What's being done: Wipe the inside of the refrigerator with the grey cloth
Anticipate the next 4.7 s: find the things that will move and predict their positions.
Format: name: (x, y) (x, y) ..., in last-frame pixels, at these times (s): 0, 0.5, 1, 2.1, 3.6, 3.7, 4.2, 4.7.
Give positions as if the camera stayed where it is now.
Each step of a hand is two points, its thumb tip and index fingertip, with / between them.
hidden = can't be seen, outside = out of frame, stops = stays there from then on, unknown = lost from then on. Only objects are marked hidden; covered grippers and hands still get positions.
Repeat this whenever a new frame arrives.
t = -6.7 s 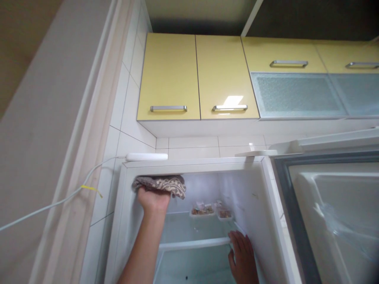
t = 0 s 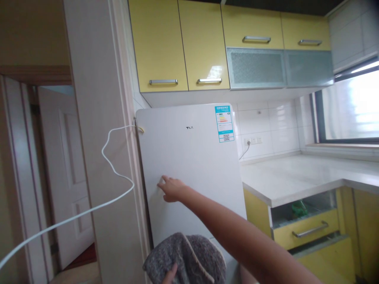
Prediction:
grey patterned cloth: hidden (194, 251) (236, 235) (231, 230) (227, 225) (228, 225) (229, 227) (231, 221)
right hand: (160, 202)/(155, 192) (215, 282)/(194, 250) (227, 203)/(228, 206) (249, 179)/(247, 187) (258, 180)/(259, 187) (258, 179)/(258, 186) (257, 180)/(259, 186) (263, 173)/(256, 177)

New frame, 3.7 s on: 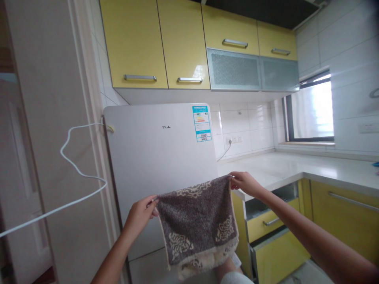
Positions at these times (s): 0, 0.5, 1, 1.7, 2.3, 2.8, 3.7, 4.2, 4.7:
grey patterned cloth: (198, 225) (199, 227) (200, 221) (205, 226) (206, 223) (219, 231) (229, 227) (253, 213) (268, 186)
left hand: (158, 199)/(159, 197) (159, 201)/(160, 199) (158, 196)/(160, 195) (161, 193)/(164, 191) (180, 186)/(178, 190) (212, 185)/(210, 184) (218, 184)/(218, 180) (227, 177)/(225, 173) (238, 157)/(238, 154)
right hand: (228, 178)/(229, 184) (228, 179)/(229, 184) (232, 172)/(227, 176) (234, 176)/(232, 176) (221, 177)/(223, 179) (209, 187)/(213, 189) (247, 204)/(248, 205) (256, 168)/(251, 161) (260, 147)/(257, 145)

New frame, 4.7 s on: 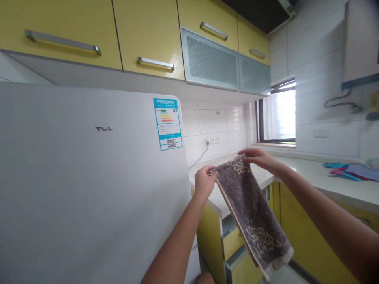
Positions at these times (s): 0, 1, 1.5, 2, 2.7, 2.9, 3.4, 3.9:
grey patterned cloth: (252, 213) (223, 190) (227, 195) (228, 197) (226, 194) (221, 192) (220, 191) (217, 193)
left hand: (216, 172)/(215, 167) (206, 163)/(206, 165) (235, 210)/(236, 213) (225, 209)/(227, 212) (221, 202)/(222, 209) (218, 207)/(218, 210) (216, 208)/(219, 200) (217, 216)/(223, 209)
right hand: (241, 160)/(237, 155) (216, 158)/(217, 159) (240, 193)/(242, 189) (237, 202)/(240, 207) (226, 197)/(228, 200) (223, 193)/(224, 199) (228, 206)/(220, 201) (221, 196)/(219, 195)

